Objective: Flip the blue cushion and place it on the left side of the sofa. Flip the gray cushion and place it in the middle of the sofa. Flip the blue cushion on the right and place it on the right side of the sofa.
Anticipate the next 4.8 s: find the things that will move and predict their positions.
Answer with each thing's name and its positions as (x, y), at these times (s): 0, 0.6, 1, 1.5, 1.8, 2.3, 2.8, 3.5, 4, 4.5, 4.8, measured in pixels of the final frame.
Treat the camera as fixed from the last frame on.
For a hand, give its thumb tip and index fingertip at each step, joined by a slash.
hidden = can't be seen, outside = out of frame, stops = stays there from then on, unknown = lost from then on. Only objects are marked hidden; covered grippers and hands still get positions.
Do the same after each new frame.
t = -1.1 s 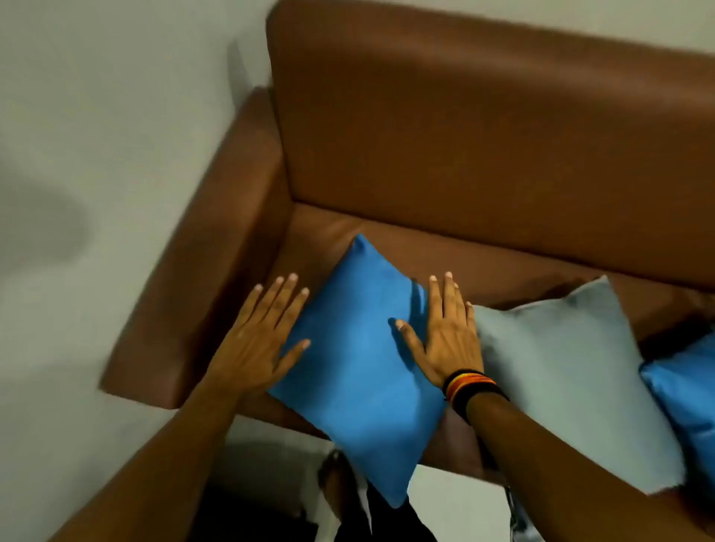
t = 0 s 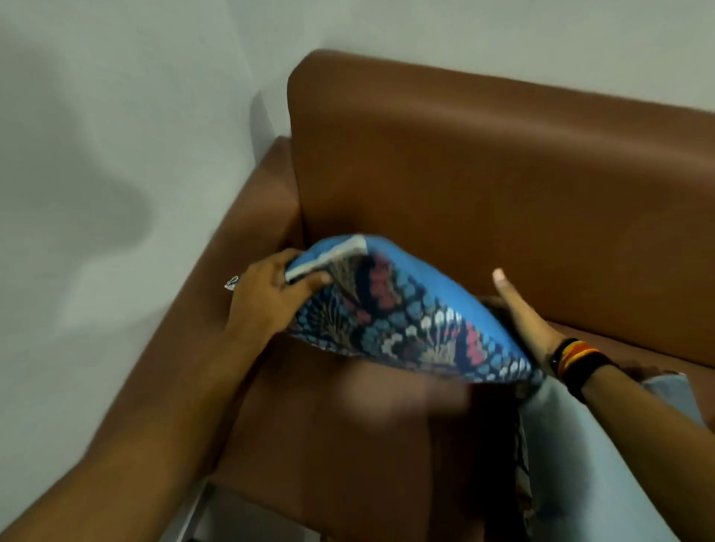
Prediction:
blue cushion with navy fan pattern: (400, 315) (406, 251) (407, 240) (405, 250) stops
gray cushion with cream floral front: (598, 475) (598, 475) (598, 475) (606, 504) (583, 483) (677, 503) outside outside stops
blue cushion with navy fan pattern: outside outside outside outside outside outside outside outside outside (665, 512) outside
left hand: (328, 270)/(314, 260) (397, 176)/(369, 177) (414, 304)/(392, 253) (590, 525)/(517, 452) outside/(570, 534) outside/(535, 442) outside (710, 310)/(641, 263) outside/(706, 473) outside outside
right hand: (486, 274)/(457, 305) (487, 264)/(497, 260) (540, 302)/(580, 284) (701, 469)/(705, 475) (671, 435)/(658, 445) outside outside outside outside outside outside

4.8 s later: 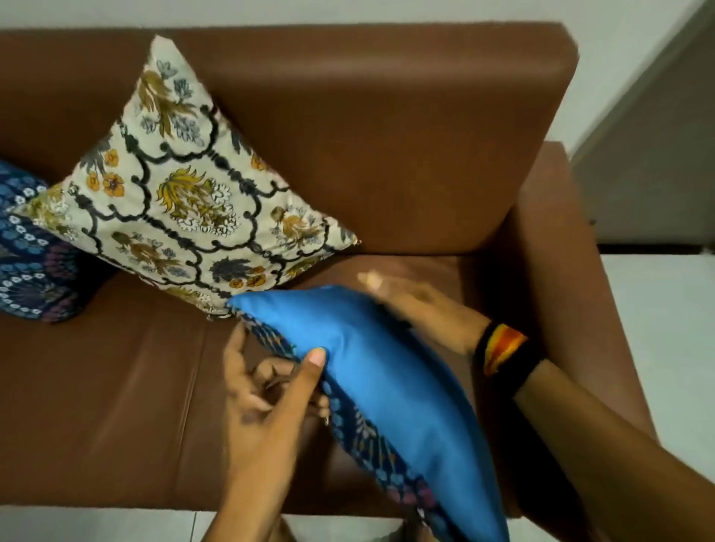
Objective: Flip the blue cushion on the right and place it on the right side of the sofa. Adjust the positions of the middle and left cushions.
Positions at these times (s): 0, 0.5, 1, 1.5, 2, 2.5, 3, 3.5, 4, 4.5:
blue cushion with navy fan pattern: (34, 266) (34, 266) (34, 266) (34, 266) (34, 266) (34, 266) (34, 266) (34, 266) outside outside
gray cushion with cream floral front: (184, 201) (184, 201) (184, 201) (184, 201) (184, 201) (179, 203) (152, 199) (30, 198) outside outside
blue cushion with navy fan pattern: (391, 397) (438, 349) (470, 291) (418, 240) (417, 228) (501, 219) (501, 219) (501, 219) hidden hidden
left hand: (321, 355)/(251, 310) (354, 303)/(325, 266) (408, 296)/(365, 277) (365, 225)/(323, 243) (366, 240)/(383, 260) (68, 245)/(142, 237) (57, 225)/(143, 246) unknown
right hand: (360, 279)/(346, 287) (512, 373)/(491, 318) (495, 246)/(518, 198) (488, 151)/(502, 143) (462, 131)/(486, 121) (152, 113)/(213, 113) (70, 92)/(135, 87) (18, 77)/(65, 26) outside outside

